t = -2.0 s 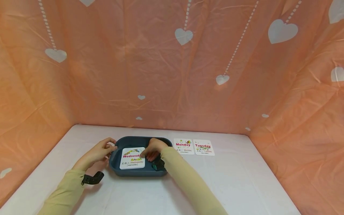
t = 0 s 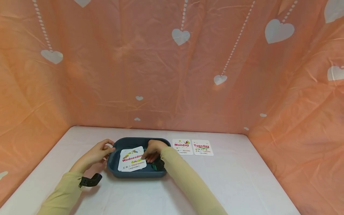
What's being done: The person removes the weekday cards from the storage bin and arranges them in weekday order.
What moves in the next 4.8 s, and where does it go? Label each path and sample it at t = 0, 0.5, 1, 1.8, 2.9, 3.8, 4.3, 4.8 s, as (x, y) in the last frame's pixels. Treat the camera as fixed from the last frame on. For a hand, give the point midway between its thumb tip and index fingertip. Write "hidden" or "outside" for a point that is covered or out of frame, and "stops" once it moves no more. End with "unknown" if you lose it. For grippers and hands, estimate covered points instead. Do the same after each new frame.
white Wednesday card: (132, 159) (134, 159) (137, 158) (145, 147) (179, 131) (210, 136) (221, 141) (223, 146)
right hand: (141, 159) (143, 158) (145, 154) (153, 141) (187, 128) (218, 136) (228, 141) (230, 147)

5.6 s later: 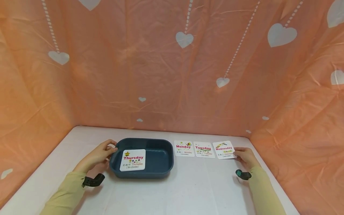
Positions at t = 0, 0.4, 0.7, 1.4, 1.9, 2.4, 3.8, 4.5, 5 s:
right hand: (231, 151) (231, 153) (231, 154) (231, 154) (231, 154) (231, 154) (231, 154) (227, 144) (213, 137)

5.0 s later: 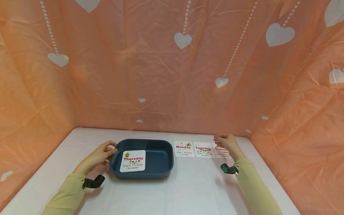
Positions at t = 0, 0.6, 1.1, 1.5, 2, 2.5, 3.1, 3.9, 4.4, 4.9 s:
right hand: (213, 137) (194, 132) (177, 132) (162, 137) (150, 143) (144, 148) (145, 152) (142, 155) (142, 158) (141, 160)

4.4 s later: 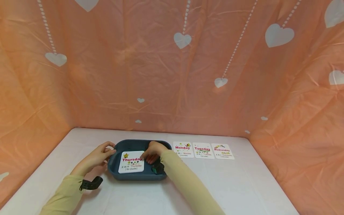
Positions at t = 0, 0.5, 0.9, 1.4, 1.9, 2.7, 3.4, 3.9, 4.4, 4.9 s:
white Thursday card: (131, 162) (131, 162) (132, 162) (133, 165) (134, 163) (139, 160) (149, 149) (168, 140) (184, 141) (191, 150)
right hand: (141, 159) (140, 161) (140, 160) (141, 159) (142, 160) (144, 154) (157, 144) (176, 138) (192, 140) (199, 150)

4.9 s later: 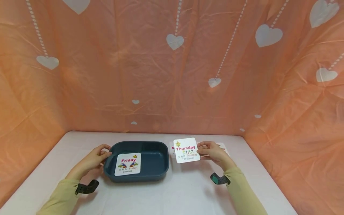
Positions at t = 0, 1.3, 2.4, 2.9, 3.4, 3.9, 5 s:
white Thursday card: (187, 150) (185, 167) stops
right hand: (195, 150) (193, 167) (190, 170) stops

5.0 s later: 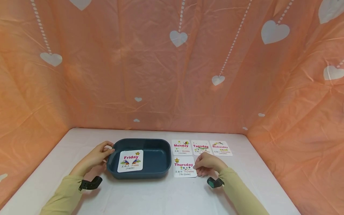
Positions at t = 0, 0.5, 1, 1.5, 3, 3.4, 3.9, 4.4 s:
right hand: (192, 169) (193, 169) (193, 169) (187, 155) (152, 143) (146, 145) (142, 149) (141, 152)

